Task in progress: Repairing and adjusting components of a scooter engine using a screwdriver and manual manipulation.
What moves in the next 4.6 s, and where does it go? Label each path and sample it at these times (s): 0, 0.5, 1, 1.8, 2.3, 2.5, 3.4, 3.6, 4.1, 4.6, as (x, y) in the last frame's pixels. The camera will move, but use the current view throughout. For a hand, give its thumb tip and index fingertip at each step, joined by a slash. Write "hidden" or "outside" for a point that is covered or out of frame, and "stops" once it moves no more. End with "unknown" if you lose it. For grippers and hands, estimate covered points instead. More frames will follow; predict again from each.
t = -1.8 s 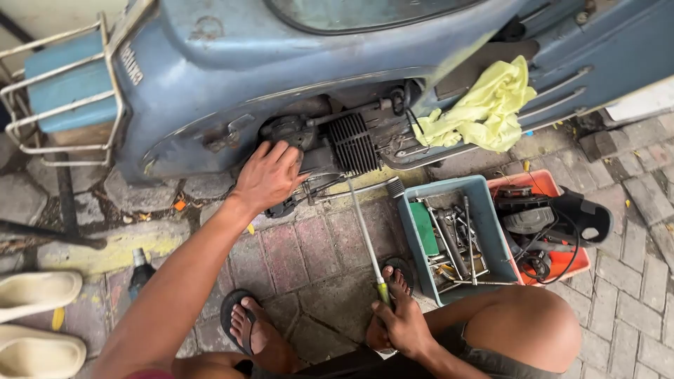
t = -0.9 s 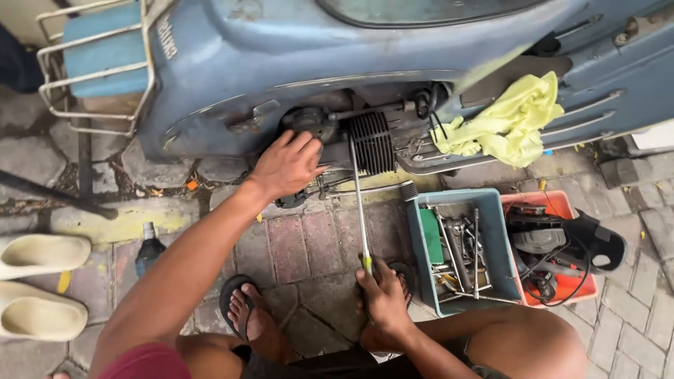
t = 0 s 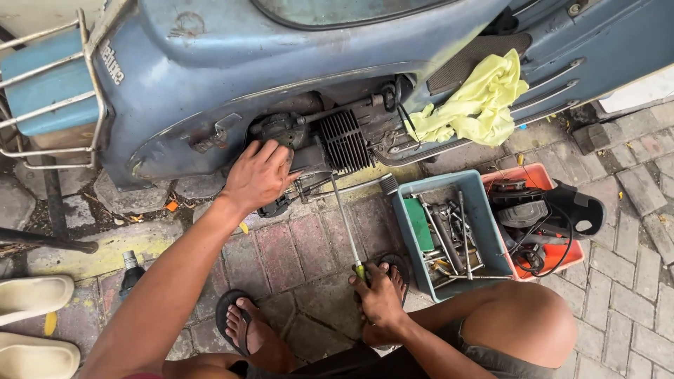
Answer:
long screwdriver with green-black handle: (352, 240) (355, 221) (358, 223) (335, 226) (336, 224) (349, 248) (357, 225) (359, 225) (359, 225) (366, 223)
left hand: (301, 176)/(278, 171) (298, 172)/(288, 154) (298, 171)/(287, 153) (301, 174)/(280, 167) (325, 170)/(306, 143) (330, 151)/(317, 139) (344, 199)/(339, 195) (350, 208)/(340, 194) (366, 229)/(363, 221) (379, 230)/(382, 235)
right hand: (350, 275)/(360, 264) (352, 248)/(352, 245) (358, 249)/(359, 259) (332, 260)/(334, 245) (331, 262)/(335, 260) (351, 288)/(354, 287) (359, 246)/(361, 239) (358, 245)/(361, 241) (381, 145)/(386, 133) (364, 143)/(360, 137)

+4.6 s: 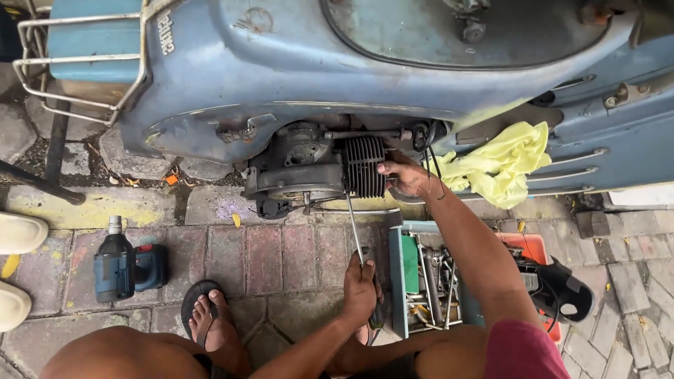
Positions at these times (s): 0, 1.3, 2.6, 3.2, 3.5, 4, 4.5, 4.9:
long screwdriver with green-black handle: (359, 251) (358, 234) (399, 237) (327, 253) (334, 247) (344, 242) (353, 236) (341, 233)
left hand: (370, 261)/(371, 268) (370, 255)/(361, 241) (391, 316)/(385, 282) (330, 282)/(329, 264) (337, 272)/(330, 257) (346, 279)/(354, 284) (367, 271)/(370, 278) (348, 267)/(350, 282)
right hand: (377, 170)/(374, 163) (375, 174)/(367, 170) (393, 184)/(390, 151) (376, 184)/(383, 137) (375, 184)/(383, 139) (378, 176)/(381, 144) (366, 176)/(364, 170) (370, 183)/(390, 142)

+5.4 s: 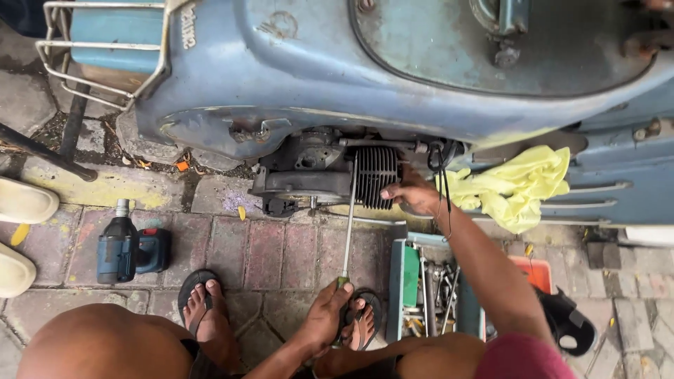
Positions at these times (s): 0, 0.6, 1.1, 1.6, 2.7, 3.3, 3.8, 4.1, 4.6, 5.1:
long screwdriver with green-black handle: (348, 247) (357, 244) (356, 261) (356, 289) (350, 285) (350, 282) (341, 282) (324, 278) (361, 283) (360, 281)
left hand: (351, 283)/(351, 298) (365, 275)/(371, 285) (349, 227)/(346, 237) (332, 194)/(334, 174) (337, 196)/(335, 175) stops
right hand: (383, 197)/(403, 148) (404, 217)/(431, 199) (356, 325)/(360, 312) (349, 354)/(351, 345) (343, 341)/(343, 345) (341, 339)/(337, 343) (330, 325)/(337, 330) (302, 312)/(301, 325) (345, 329)/(354, 338) (344, 326)/(346, 327)

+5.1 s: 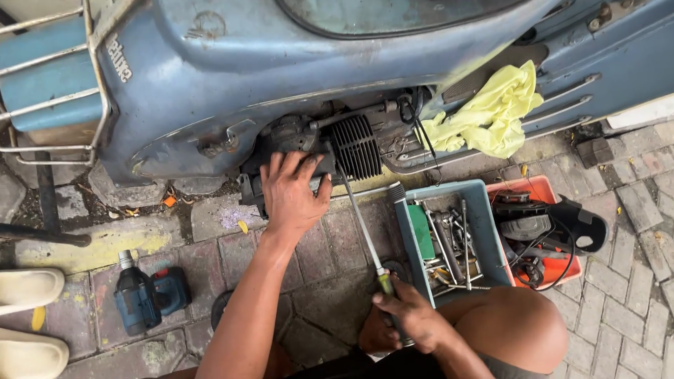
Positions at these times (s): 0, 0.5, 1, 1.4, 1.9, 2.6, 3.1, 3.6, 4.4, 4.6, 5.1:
long screwdriver with green-black handle: (372, 251) (377, 248) (375, 250) (365, 268) (357, 258) (371, 232) (361, 232) (369, 231) (364, 258) (376, 287) (362, 236)
left hand: (326, 175)/(320, 157) (327, 174)/(319, 157) (331, 177)/(320, 158) (336, 174)/(319, 156) (335, 162)/(335, 147) (323, 151)/(322, 148) (327, 153)/(325, 139) (328, 159)/(324, 137) (324, 159)/(323, 162) (326, 130)/(328, 126) (319, 176)/(314, 153)
right hand: (370, 296)/(372, 296) (378, 291)/(388, 299) (375, 293)/(384, 298) (372, 328)/(375, 328) (355, 305)/(358, 311) (363, 271)/(368, 276) (345, 274)/(350, 279) (349, 270)/(349, 276) (369, 308)/(372, 291) (381, 337)/(384, 305) (361, 289)/(364, 266)

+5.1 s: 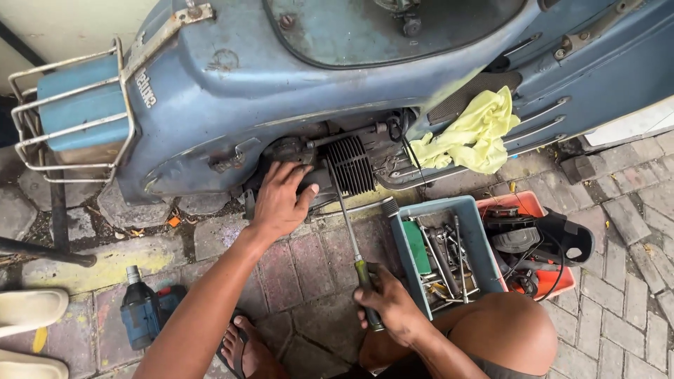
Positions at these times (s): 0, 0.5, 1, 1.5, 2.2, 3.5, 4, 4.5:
long screwdriver with green-black handle: (354, 242) (389, 210) (346, 122) (352, 121) (338, 128) (301, 106) (339, 103) (289, 107)
left hand: (313, 187)/(308, 167) (382, 199)/(387, 190) (330, 131)/(333, 105) (332, 132)/(340, 103) (337, 138)/(334, 124) (288, 155)/(289, 156) (325, 132)/(317, 142) (284, 152)/(289, 148)
right hand: (354, 292)/(357, 271) (389, 245)/(393, 214) (322, 117)/(344, 97) (331, 113)/(354, 98) (305, 133)/(344, 107) (274, 62)/(286, 90) (298, 76)/(324, 99) (262, 64)/(281, 92)

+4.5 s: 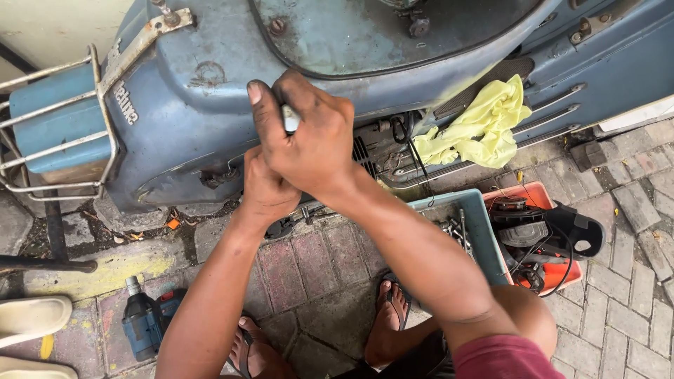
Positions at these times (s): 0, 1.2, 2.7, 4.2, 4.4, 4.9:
long screwdriver with green-black handle: (291, 124) (358, 121) (438, 269) (356, 269) (385, 266) (376, 261)
left hand: (287, 166)/(292, 163) (360, 161)/(353, 118) (451, 272)/(476, 278) (346, 232)/(339, 218) (362, 231)/(353, 216) (361, 231)/(352, 213)
right hand: (258, 90)/(281, 116) (325, 69)/(349, 87) (482, 366)/(491, 302) (358, 324)/(365, 309) (401, 305)/(405, 308) (392, 313)/(390, 304)

